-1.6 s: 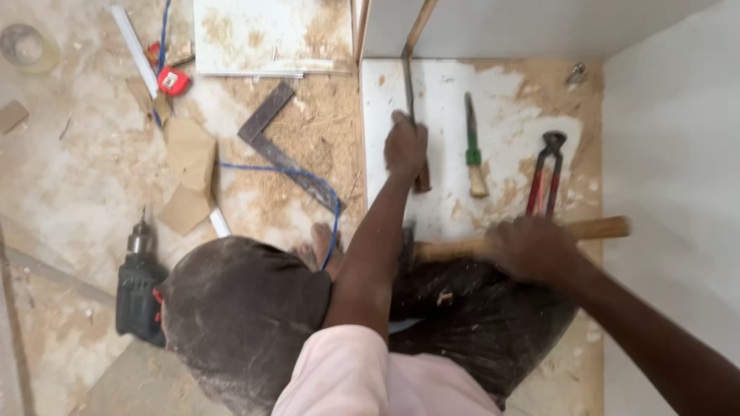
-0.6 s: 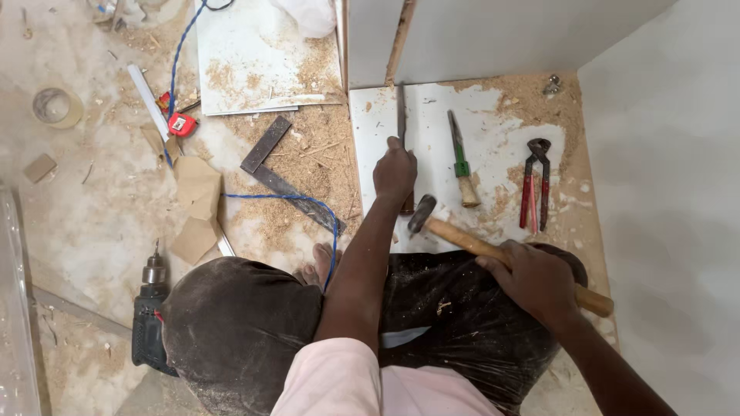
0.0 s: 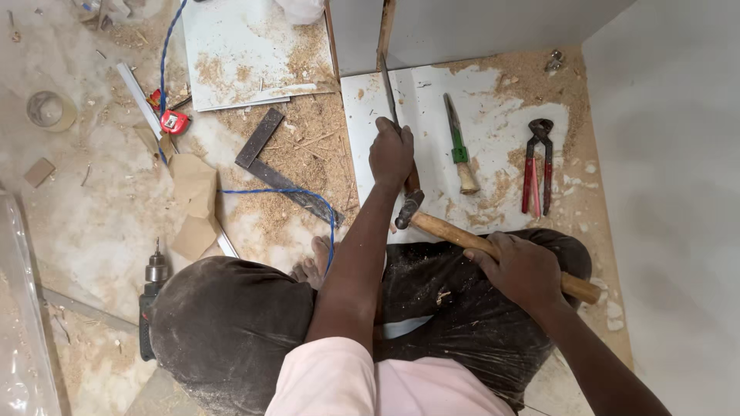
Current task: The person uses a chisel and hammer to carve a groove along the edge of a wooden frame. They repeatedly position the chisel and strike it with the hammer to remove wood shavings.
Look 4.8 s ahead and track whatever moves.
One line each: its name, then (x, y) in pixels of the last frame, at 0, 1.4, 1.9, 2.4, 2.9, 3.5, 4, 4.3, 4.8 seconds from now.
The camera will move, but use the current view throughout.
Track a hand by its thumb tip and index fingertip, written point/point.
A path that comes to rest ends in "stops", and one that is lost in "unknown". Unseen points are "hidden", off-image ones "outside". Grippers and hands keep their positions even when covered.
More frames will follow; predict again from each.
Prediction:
ball-peen hammer with wooden handle: (491, 248) (530, 224) (532, 233) (532, 234) (532, 241) stops
left hand: (406, 127)/(392, 129) (410, 130)/(411, 131) (406, 122)/(410, 126) (395, 128)/(393, 123) (394, 129)/(390, 119) (392, 130)/(384, 120) stops
right hand: (469, 255)/(492, 245) (510, 226)/(538, 226) (514, 234)/(537, 232) (511, 232)/(535, 234) (505, 237)/(530, 234) (506, 237)/(532, 236) stops

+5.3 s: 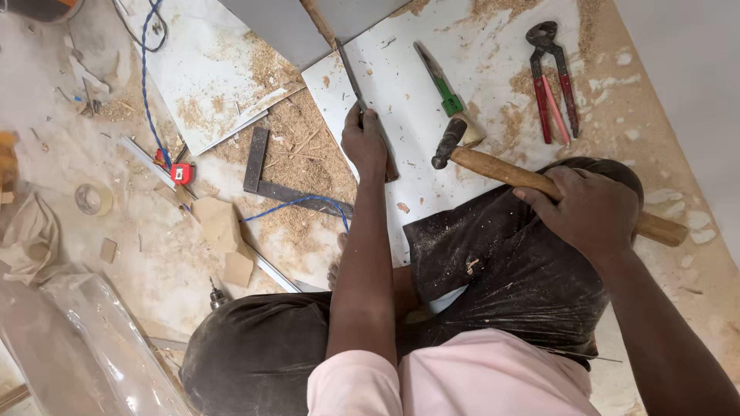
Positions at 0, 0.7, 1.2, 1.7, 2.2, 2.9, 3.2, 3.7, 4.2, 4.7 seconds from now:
chisel with dark brown handle: (364, 112) (365, 113) (367, 112) (367, 112) (366, 114) (358, 110) (366, 117) (365, 113) (364, 111) (382, 100)
ball-peen hammer with wooden handle: (555, 188) (557, 189) (538, 188) (507, 205) (500, 183) (491, 193) (510, 198) stops
left hand: (369, 112)/(359, 102) (369, 112)/(359, 103) (372, 111)/(363, 100) (373, 112)/(363, 101) (371, 111)/(360, 101) (363, 110)/(351, 99) (370, 115)/(357, 102) (370, 114)/(357, 101) (370, 112)/(357, 99) (386, 101)/(373, 82)
right hand: (517, 191)/(552, 183) (519, 192)/(552, 182) (499, 209)/(523, 187) (471, 228)/(489, 205) (467, 212)/(482, 191) (460, 213)/(484, 195) (473, 214)/(499, 198) (477, 216)/(499, 198) stops

